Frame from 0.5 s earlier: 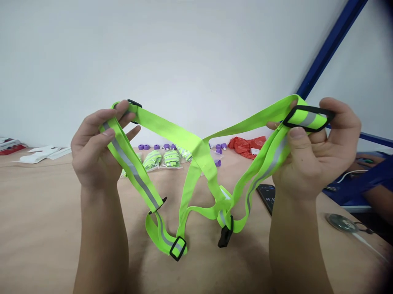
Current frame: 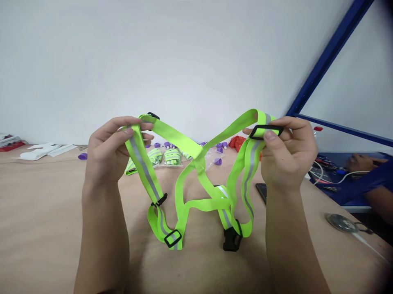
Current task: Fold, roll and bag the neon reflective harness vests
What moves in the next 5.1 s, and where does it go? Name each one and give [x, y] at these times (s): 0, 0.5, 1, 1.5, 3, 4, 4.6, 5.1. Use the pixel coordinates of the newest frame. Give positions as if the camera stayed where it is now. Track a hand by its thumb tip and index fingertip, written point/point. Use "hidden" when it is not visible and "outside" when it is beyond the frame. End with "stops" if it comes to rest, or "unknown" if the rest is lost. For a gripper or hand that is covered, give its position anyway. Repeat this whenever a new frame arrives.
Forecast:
neon reflective harness vest: [200, 173] [209, 185] [216, 182] [206, 186] [186, 202] [183, 205] [184, 205] [186, 206]
left hand: [134, 129]/[137, 121] [150, 141]/[165, 139] [166, 154]/[174, 147] [171, 142]/[175, 135] [166, 177]/[165, 181] [163, 185]/[158, 188] [169, 188]/[162, 188] [147, 223]/[153, 210]
right hand: [265, 131]/[277, 124] [279, 141]/[286, 145] [287, 133]/[298, 137] [240, 145]/[248, 146] [175, 192]/[182, 196] [171, 182]/[177, 183] [172, 180]/[177, 179] [175, 200]/[176, 202]

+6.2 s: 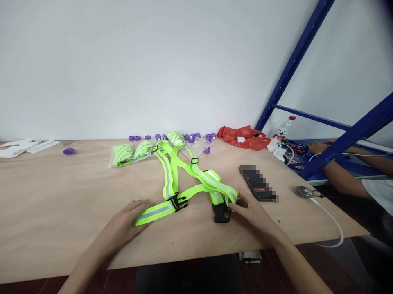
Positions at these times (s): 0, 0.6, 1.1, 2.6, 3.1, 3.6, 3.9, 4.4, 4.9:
neon reflective harness vest: [192, 186] [180, 197] [178, 199] [180, 195] [181, 194] [181, 194] [185, 194] [181, 194] [178, 200]
left hand: [145, 219]/[155, 204] [105, 223]/[110, 208] [139, 234]/[148, 220] [203, 229]/[205, 215] [209, 222]/[210, 213] [203, 228]/[205, 217] [190, 230]/[191, 223] [190, 232]/[191, 222] [153, 233]/[154, 214]
right hand: [228, 201]/[227, 197] [238, 186]/[240, 185] [268, 205]/[266, 204] [239, 222]/[242, 205] [236, 224]/[233, 209] [239, 220]/[235, 207] [239, 220]/[233, 205] [234, 222]/[227, 204] [206, 231]/[200, 214]

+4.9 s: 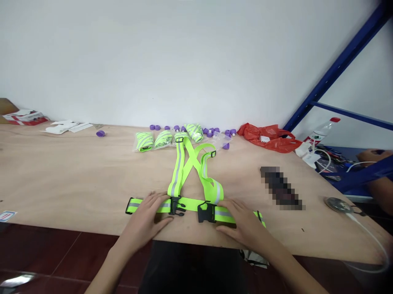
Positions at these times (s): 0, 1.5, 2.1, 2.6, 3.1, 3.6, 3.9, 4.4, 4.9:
neon reflective harness vest: [195, 189] [203, 185] [204, 186] [206, 187] [207, 187] [207, 189] [204, 188] [202, 191] [208, 180]
left hand: [171, 215]/[172, 199] [185, 202]/[187, 194] [188, 209]/[191, 199] [188, 209]/[192, 199] [195, 216]/[197, 203] [198, 218]/[200, 205] [185, 218]/[191, 200] [158, 224]/[164, 204] [157, 198]/[159, 187]
right hand: [220, 224]/[216, 206] [225, 211]/[221, 199] [224, 214]/[219, 202] [224, 214]/[219, 202] [221, 218]/[216, 205] [220, 219]/[216, 206] [224, 223]/[221, 204] [265, 227]/[259, 208] [292, 203]/[279, 190]

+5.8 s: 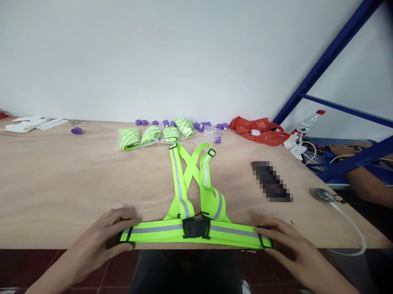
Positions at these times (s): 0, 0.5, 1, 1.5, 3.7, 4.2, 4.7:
neon reflective harness vest: [196, 206] [195, 206] [197, 196] [197, 197] [195, 202] [197, 201] [200, 198]
left hand: [132, 242]/[142, 220] [209, 263]/[218, 247] [215, 256]/[219, 235] [217, 257]/[219, 236] unknown
right hand: [264, 245]/[254, 230] [237, 189]/[232, 189] [209, 154]/[205, 149] [204, 155]/[203, 151] [170, 156]/[167, 152] [174, 150]/[171, 146] [179, 146]/[173, 142]

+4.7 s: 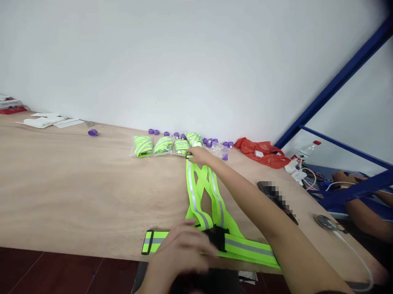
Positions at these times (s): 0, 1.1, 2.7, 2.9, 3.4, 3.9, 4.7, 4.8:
neon reflective harness vest: [208, 212] [207, 208] [207, 212] [207, 212] [213, 208] stops
left hand: [194, 275]/[199, 258] [200, 251]/[204, 233] unknown
right hand: [191, 158]/[185, 153] [197, 153]/[195, 150] [279, 244]/[269, 235] [273, 242]/[266, 237] [271, 234]/[270, 222] [223, 243]/[218, 219] [223, 239]/[219, 217] [222, 242]/[220, 218]

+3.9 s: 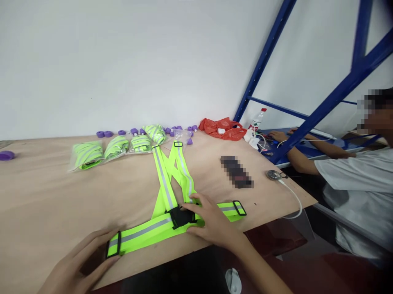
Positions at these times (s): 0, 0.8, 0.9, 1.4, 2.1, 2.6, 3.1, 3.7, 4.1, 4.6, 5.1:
left hand: [117, 256]/[118, 231] [116, 255]/[121, 228] [116, 254]/[121, 229] [114, 255]/[119, 227] [129, 234]/[112, 216] [126, 227]/[119, 214] [143, 217]/[135, 215] [202, 232]/[200, 220] [204, 231]/[203, 223] [196, 238]/[204, 218] [198, 239]/[205, 218]
right hand: [189, 230]/[182, 208] [189, 225]/[184, 206] [188, 229]/[185, 207] [187, 232]/[184, 205] [153, 260]/[145, 238] [160, 254]/[152, 239] [152, 259]/[148, 233] [161, 264]/[160, 253] [224, 245]/[214, 235] [241, 228]/[235, 210] [207, 219]/[205, 197]

